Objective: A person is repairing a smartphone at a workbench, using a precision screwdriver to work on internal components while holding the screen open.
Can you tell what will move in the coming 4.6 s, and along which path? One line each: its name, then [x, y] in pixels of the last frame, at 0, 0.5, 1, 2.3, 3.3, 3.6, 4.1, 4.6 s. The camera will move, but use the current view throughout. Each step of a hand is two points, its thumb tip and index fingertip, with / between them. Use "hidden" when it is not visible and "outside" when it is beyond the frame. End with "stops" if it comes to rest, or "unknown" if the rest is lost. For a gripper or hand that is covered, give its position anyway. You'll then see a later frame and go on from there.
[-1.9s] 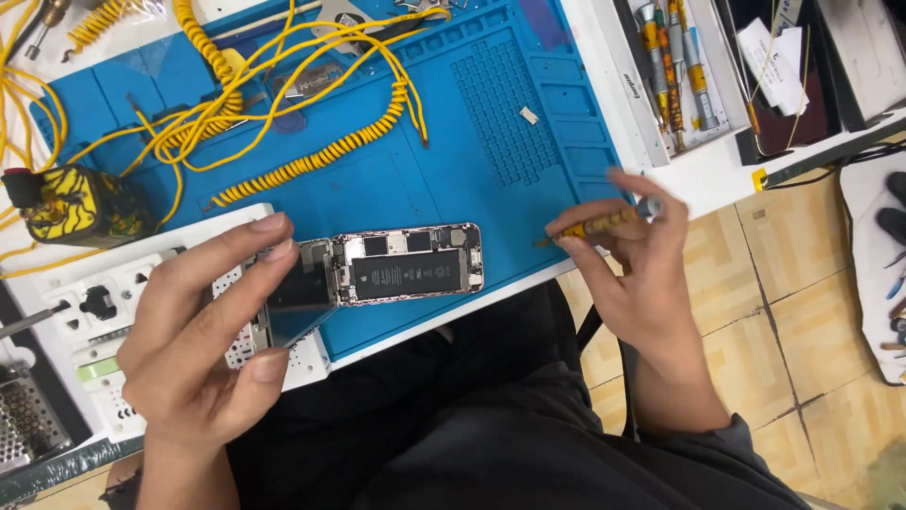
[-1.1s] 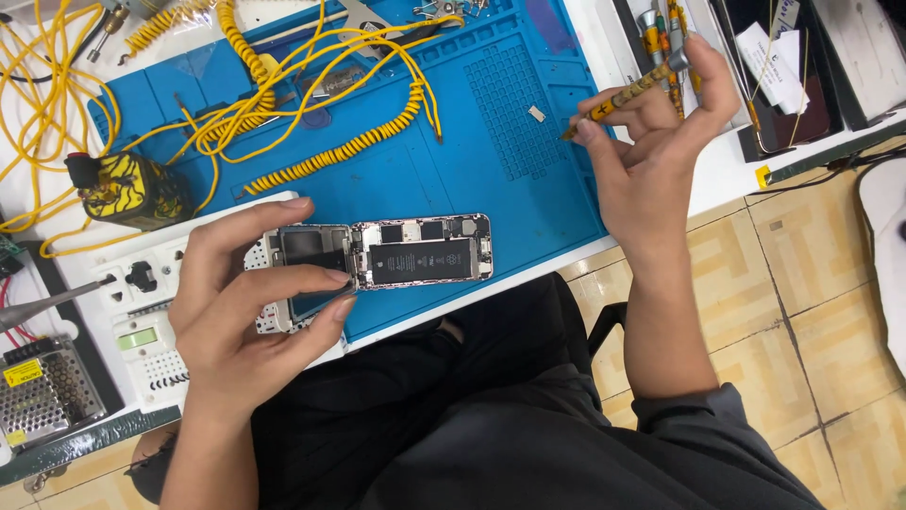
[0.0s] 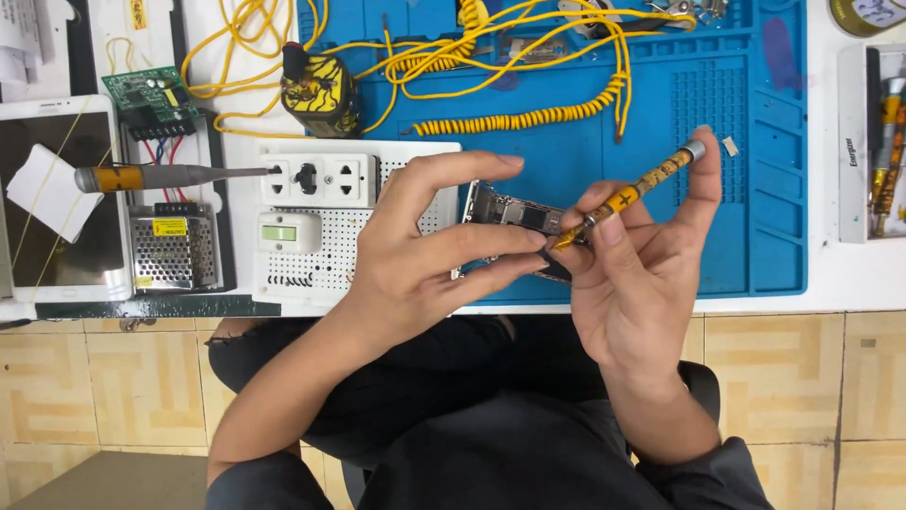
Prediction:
yellow patterned precision screwdriver: [630, 194] [635, 202] [644, 207] [665, 220] [594, 180] [597, 195] [588, 193] [577, 204]
left hand: [539, 258]/[537, 233] [533, 251]/[531, 239] [530, 253]/[532, 245] [533, 250]/[526, 246] [509, 272]/[548, 221] [500, 232]/[500, 166] [500, 231]/[506, 164] [490, 218]/[511, 163]
right hand: [608, 222]/[702, 138] [600, 231]/[724, 148] [603, 232]/[742, 157] [607, 236]/[793, 189] [552, 202]/[633, 167] [564, 201]/[631, 183] [568, 195]/[609, 192] [563, 214]/[595, 195]

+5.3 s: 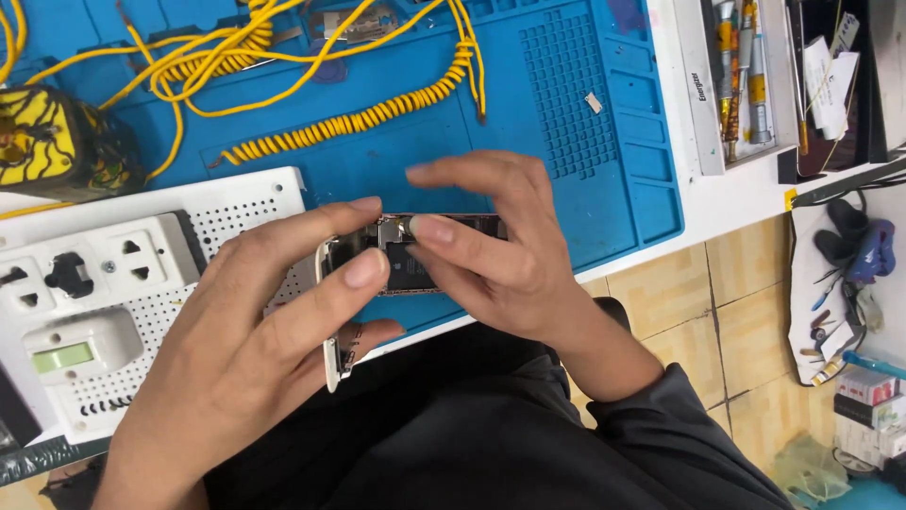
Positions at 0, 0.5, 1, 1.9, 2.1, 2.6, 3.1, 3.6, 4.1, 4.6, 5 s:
yellow patterned precision screwdriver: [403, 227] [429, 211] [692, 106] [609, 185] [530, 203] [541, 210] [564, 214] [574, 218] [587, 250] [567, 217] [464, 184]
opened white smartphone: [401, 264] [402, 262] [427, 259] [430, 270] [387, 276] [384, 277] [385, 282] [385, 281] [382, 282] [389, 270] [369, 282]
left hand: [386, 317]/[373, 260] [408, 363]/[362, 257] [397, 308]/[351, 278] [431, 310]/[429, 285] [430, 319]/[430, 291] [413, 317]/[422, 297] [412, 318]/[418, 304] [415, 317]/[422, 303] [412, 318]/[415, 301] [418, 330]/[421, 281] [337, 285]/[339, 200]
right hand: [413, 237]/[421, 222] [423, 221]/[467, 184] [625, 114]/[791, 81] [598, 212]/[692, 113] [512, 242]/[600, 123] [506, 255]/[629, 134] [521, 252]/[676, 148] [523, 252]/[694, 160] [511, 263]/[720, 180] [477, 225]/[634, 185] [440, 189]/[477, 180]

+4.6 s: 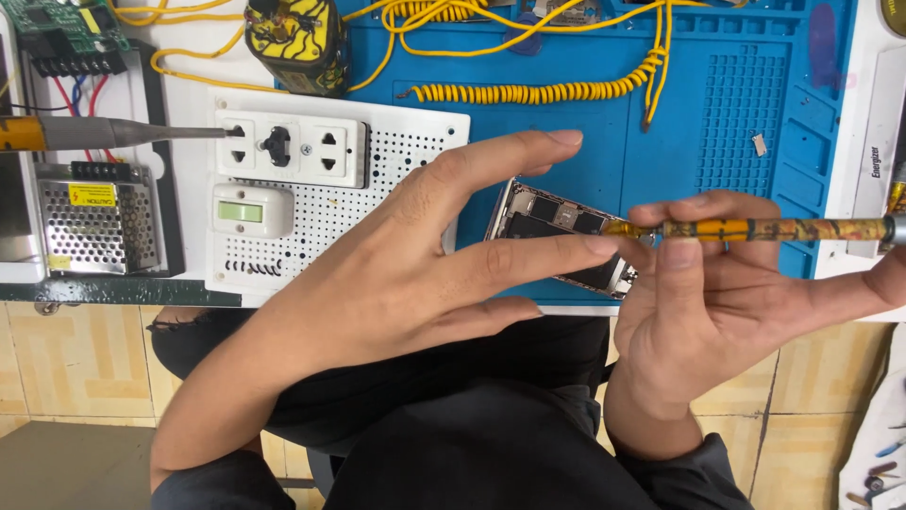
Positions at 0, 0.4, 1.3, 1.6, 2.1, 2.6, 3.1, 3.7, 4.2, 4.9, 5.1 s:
yellow patterned precision screwdriver: [750, 229] [630, 178] [628, 157] [629, 166] [627, 171] [634, 182] [625, 181] [588, 180] outside [824, 134] [846, 138]
opened white smartphone: [545, 229] [520, 235] [510, 233] [506, 235] [506, 234] [511, 234] [513, 233] [526, 227] [573, 243] [568, 239] [567, 237]
left hand: [538, 296]/[589, 243] [470, 235]/[547, 149] [488, 220]/[549, 158] [489, 226]/[552, 155] [482, 222]/[549, 155] [476, 224]/[553, 156] [485, 225]/[550, 153] [476, 271]/[544, 142] [492, 285]/[539, 198] [491, 277]/[540, 186] [493, 274]/[544, 184]
right hand: [631, 218]/[863, 210] [588, 181]/[668, 172] [588, 160]/[646, 138] [588, 169]/[630, 158] [572, 170]/[622, 163] [605, 182]/[635, 181] [600, 182]/[634, 181] [560, 179]/[610, 166] outside [762, 139]/[771, 129] [778, 144]/[786, 140]

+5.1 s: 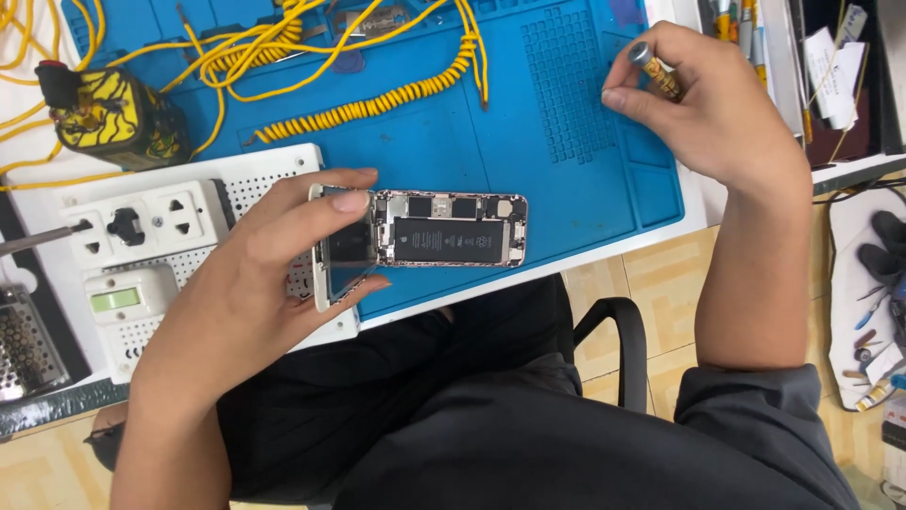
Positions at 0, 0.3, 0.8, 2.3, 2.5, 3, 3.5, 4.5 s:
yellow patterned precision screwdriver: [657, 72] [728, 90] [545, 211] [673, 196] [656, 196] outside [665, 18] [529, 158]
opened white smartphone: [423, 234] [420, 235] [401, 235] [410, 237] [422, 242] [439, 266] [424, 271] [394, 298]
small silver metal bracket: [604, 93] [648, 106] [483, 210] hidden hidden hidden hidden hidden
left hand: [381, 286]/[366, 197] [376, 292]/[364, 198] [376, 281]/[351, 203] [398, 306]/[349, 217] [391, 251]/[352, 236] [391, 230]/[366, 242] [388, 221]/[395, 217] [408, 259]/[395, 250]
right hand: [609, 92]/[613, 87] [648, 101]/[658, 87] [496, 214]/[499, 199] [654, 197]/[646, 182] [614, 212]/[612, 192] [624, 40]/outside [607, 55]/outside [483, 177]/[624, 77]

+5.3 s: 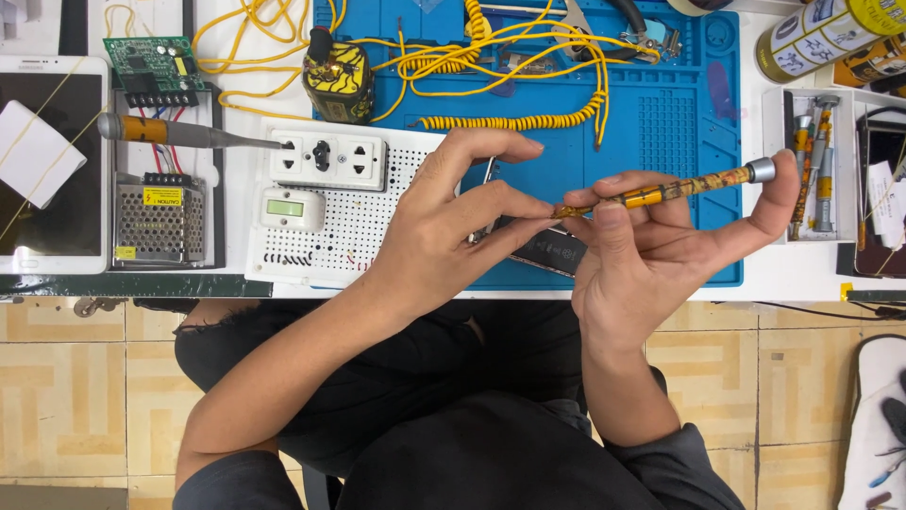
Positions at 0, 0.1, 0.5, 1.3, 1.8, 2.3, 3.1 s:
yellow patterned precision screwdriver: [665, 191] [667, 193] [674, 209] [720, 207] [653, 188] [643, 188] [632, 200]
opened white smartphone: [532, 244] [532, 244] [534, 243] [534, 225] [539, 209] stops
left hand: [549, 219]/[544, 210] [550, 218]/[542, 211] [549, 218]/[542, 212] [556, 222]/[557, 187] [537, 218]/[545, 177] [532, 216]/[539, 183] [528, 212]/[541, 182]
right hand: [611, 189]/[775, 168] [611, 190]/[780, 174] [601, 190]/[796, 204] [649, 193]/[808, 202] [607, 195]/[694, 174] [599, 197]/[682, 171] [600, 201]/[667, 200]

